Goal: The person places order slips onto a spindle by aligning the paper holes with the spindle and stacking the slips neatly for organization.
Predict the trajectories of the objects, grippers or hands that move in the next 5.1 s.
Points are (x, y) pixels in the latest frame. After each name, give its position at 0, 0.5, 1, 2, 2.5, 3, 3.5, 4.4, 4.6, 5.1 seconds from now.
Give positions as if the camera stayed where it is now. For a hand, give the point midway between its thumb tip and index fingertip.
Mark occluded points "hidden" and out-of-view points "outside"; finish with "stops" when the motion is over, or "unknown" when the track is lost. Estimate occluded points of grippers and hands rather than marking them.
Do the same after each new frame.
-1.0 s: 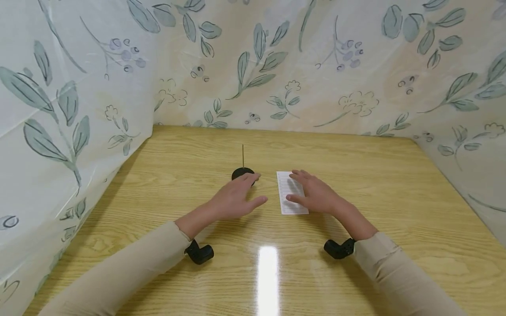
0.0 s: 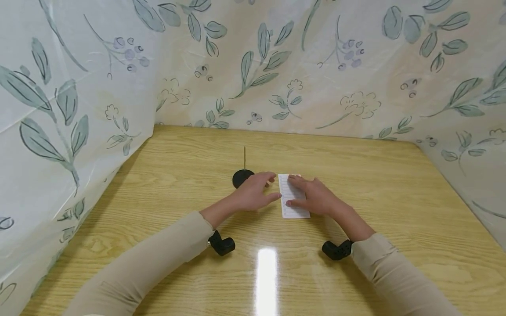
white lined order slip: (293, 196) (293, 196) (293, 196) (295, 192) (291, 193) (285, 193) (274, 198) (268, 194) (266, 193) (264, 188)
left hand: (280, 185) (280, 183) (279, 180) (280, 179) (280, 178) (275, 176) (270, 177) (262, 174) (259, 172) (255, 166)
right hand: (290, 191) (290, 190) (292, 188) (291, 184) (286, 189) (281, 193) (278, 185) (270, 165) (265, 165) (260, 161)

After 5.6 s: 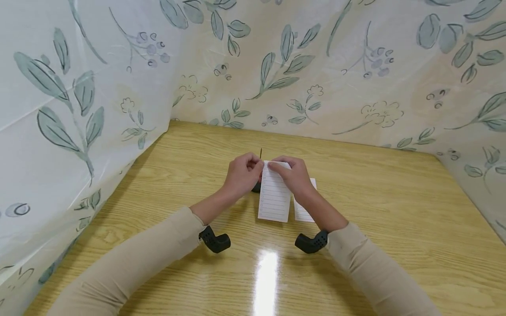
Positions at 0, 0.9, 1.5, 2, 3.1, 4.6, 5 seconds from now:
white lined order slip: (275, 191) (267, 181) (268, 176) (268, 175) (263, 190) (265, 201) (266, 201)
left hand: (266, 165) (257, 152) (258, 149) (258, 147) (254, 164) (255, 177) (255, 179)
right hand: (270, 164) (263, 151) (264, 148) (263, 147) (260, 163) (261, 174) (261, 177)

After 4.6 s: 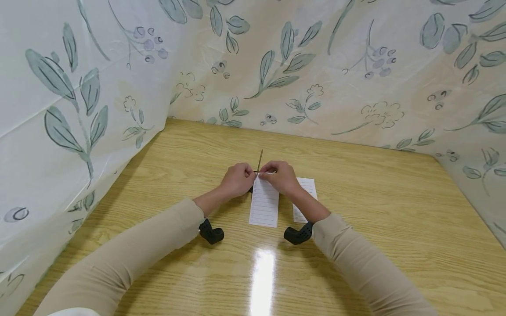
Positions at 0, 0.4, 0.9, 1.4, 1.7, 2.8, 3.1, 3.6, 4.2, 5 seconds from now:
white lined order slip: (265, 200) (267, 201) (265, 203) (266, 207) (275, 215) stops
left hand: (255, 177) (255, 179) (255, 179) (254, 181) (258, 189) (287, 189) (289, 189) (292, 189) (297, 184) (291, 185)
right hand: (261, 174) (261, 176) (261, 178) (273, 175) (285, 180) (306, 192) (306, 192) (308, 189) (306, 190) (300, 179)

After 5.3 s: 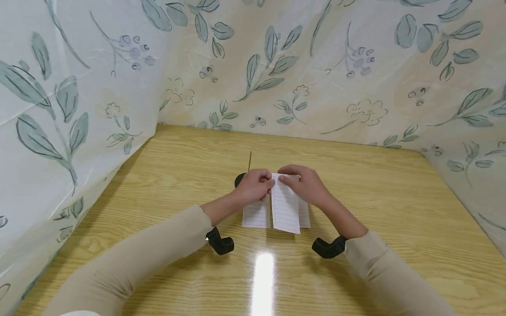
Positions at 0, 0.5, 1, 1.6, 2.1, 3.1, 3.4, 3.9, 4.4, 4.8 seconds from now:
white lined order slip: (285, 203) (278, 203) (273, 199) (266, 192) (261, 187) (257, 182) (256, 182) (258, 184) (261, 189) (260, 194)
left hand: (276, 184) (268, 183) (254, 175) (248, 163) (249, 159) (248, 154) (248, 155) (248, 157) (250, 164) (250, 169)
right hand: (281, 175) (271, 177) (266, 172) (260, 164) (256, 158) (255, 155) (255, 156) (255, 157) (256, 162) (256, 167)

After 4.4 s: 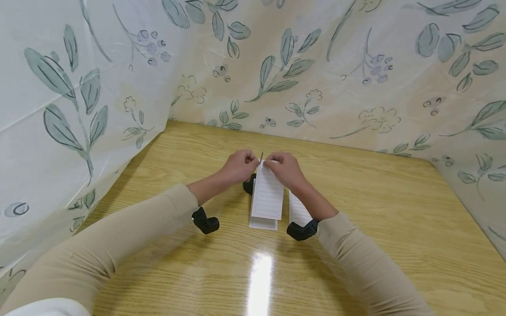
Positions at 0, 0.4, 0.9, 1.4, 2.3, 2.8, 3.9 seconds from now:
white lined order slip: (269, 190) (267, 196) (267, 202) (266, 203) (266, 204) (266, 211) (266, 211)
left hand: (259, 165) (258, 170) (258, 176) (256, 180) (255, 182) (258, 189) (285, 192)
right hand: (265, 164) (264, 169) (263, 175) (262, 178) (268, 180) (272, 180) (300, 203)

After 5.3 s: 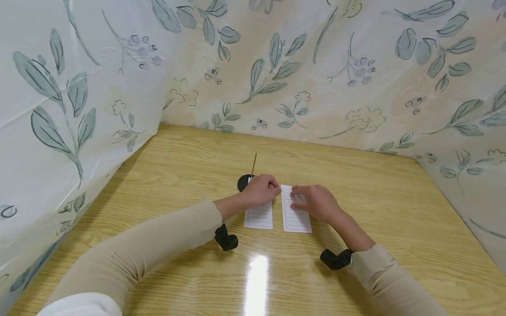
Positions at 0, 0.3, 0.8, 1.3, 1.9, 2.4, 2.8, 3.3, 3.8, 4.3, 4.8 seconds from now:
white lined order slip: (296, 209) (296, 209) (296, 209) (296, 210) (293, 209) (288, 207) (283, 206) (279, 198) (270, 187) (266, 182) (264, 182)
left hand: (282, 191) (282, 191) (284, 193) (285, 192) (285, 191) (282, 188) (274, 185) (257, 173) (251, 161) (255, 154) (254, 155)
right hand: (293, 201) (293, 202) (293, 201) (297, 195) (293, 196) (289, 177) (279, 177) (272, 170) (263, 159) (259, 154) (259, 156)

